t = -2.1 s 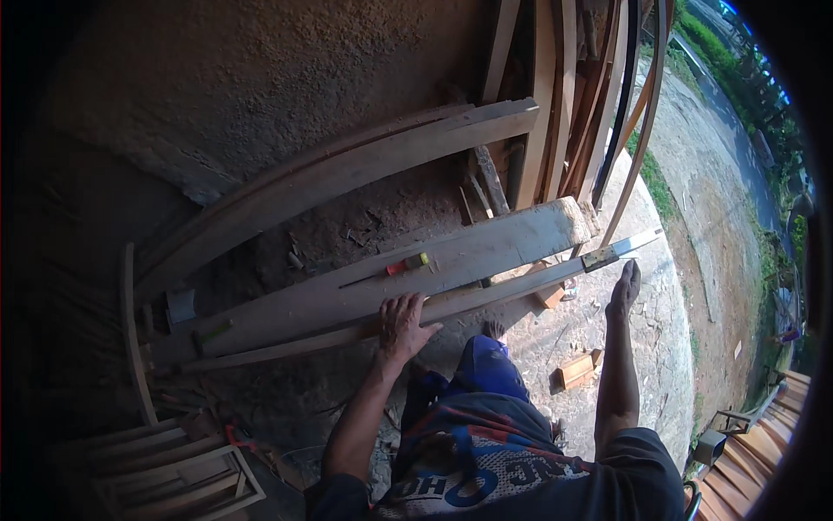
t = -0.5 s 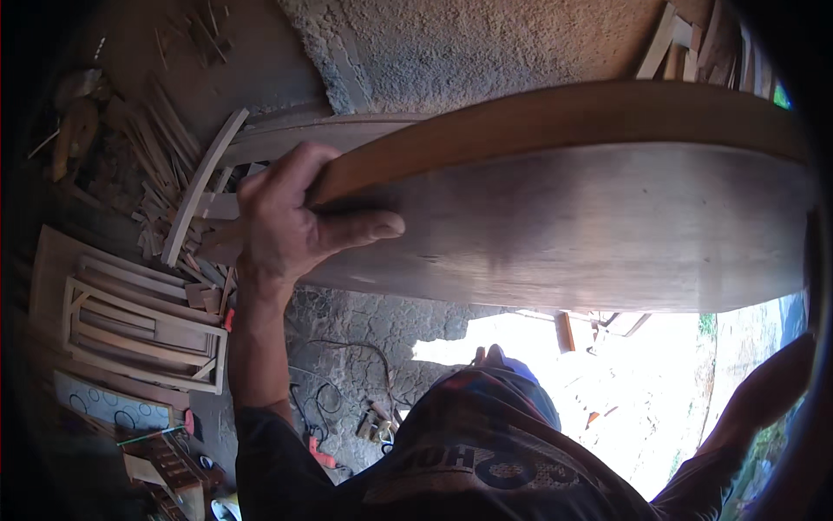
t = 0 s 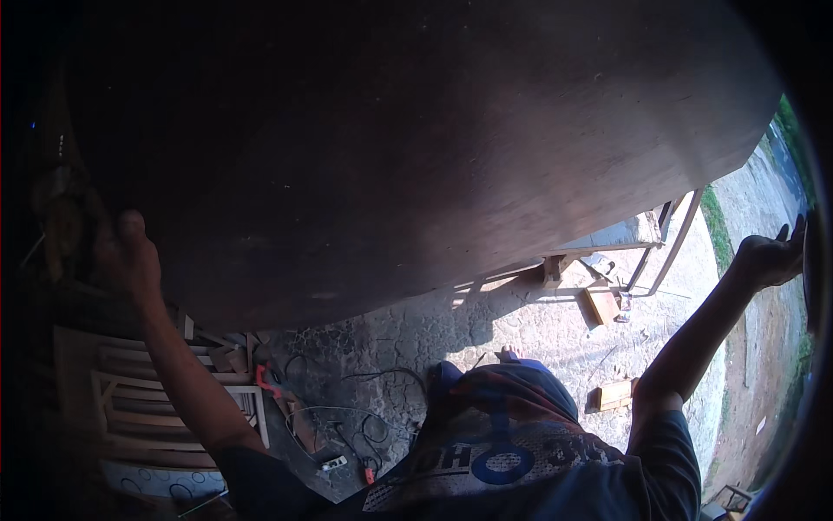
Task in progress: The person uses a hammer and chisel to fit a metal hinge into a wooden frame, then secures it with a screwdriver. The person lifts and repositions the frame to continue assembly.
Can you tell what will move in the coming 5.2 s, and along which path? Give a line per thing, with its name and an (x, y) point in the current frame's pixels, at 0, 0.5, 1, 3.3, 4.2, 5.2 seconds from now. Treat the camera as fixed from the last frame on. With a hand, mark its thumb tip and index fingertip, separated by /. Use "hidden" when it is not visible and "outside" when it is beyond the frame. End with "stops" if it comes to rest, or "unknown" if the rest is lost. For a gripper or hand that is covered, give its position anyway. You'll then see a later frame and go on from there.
dark brown wooden door panel with metal lock: (416, 156) (312, 145) (367, 145) (402, 181) (297, 215) (401, 295)
left hand: (121, 206)/(113, 201) (64, 221)/(71, 220) (137, 290)/(138, 275) (227, 312)/(242, 280) unknown
right hand: (779, 242)/(785, 236) (514, 236)/(503, 223) (507, 274)/(503, 258) unknown

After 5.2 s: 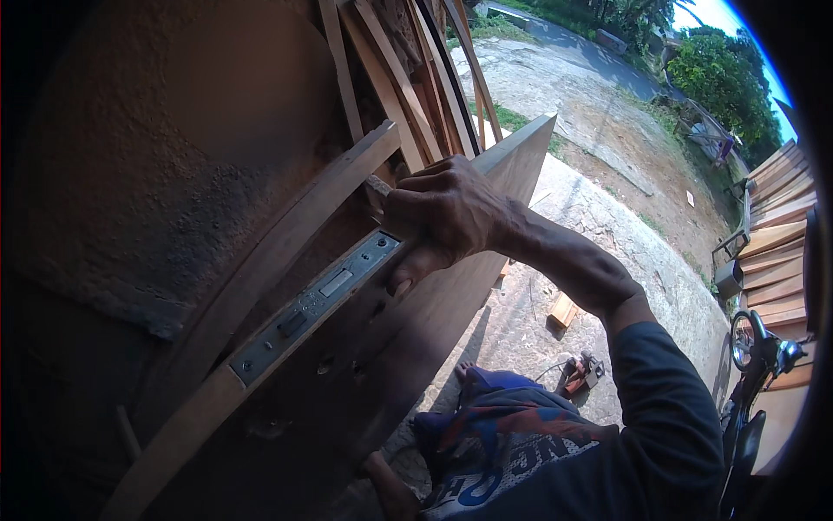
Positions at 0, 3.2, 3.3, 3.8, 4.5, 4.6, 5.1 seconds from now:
dark brown wooden door panel with metal lock: (325, 391) (313, 420) (317, 410) (306, 433) stops
right hand: (403, 293)/(401, 221) (350, 379)/(319, 364) (348, 347)/(322, 328) (350, 332)/(325, 321) (398, 372)/(390, 375) (396, 371)/(389, 370) (422, 428)/(421, 425)

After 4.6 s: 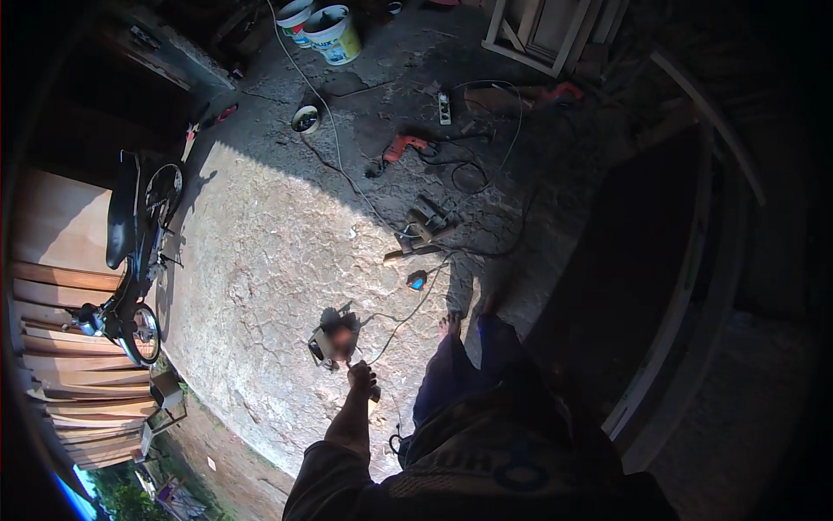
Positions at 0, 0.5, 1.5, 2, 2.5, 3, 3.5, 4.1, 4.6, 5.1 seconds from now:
left hand: (364, 356)/(368, 360) (437, 350)/(431, 350) (394, 230)/(388, 225) (404, 232)/(394, 227) (413, 229)/(403, 226) (419, 226)/(411, 222) (421, 232)/(415, 228) (413, 282)/(406, 282) (443, 301)/(426, 299) (474, 384)/(464, 380)
right hand: (548, 369)/(552, 364) (511, 300)/(511, 301) (443, 206)/(440, 203) (427, 203)/(425, 198) (422, 207)/(420, 203) (422, 207)/(420, 204) (430, 207)/(429, 205) (464, 235)/(461, 229) (439, 272)/(444, 263) (413, 345)/(422, 334)

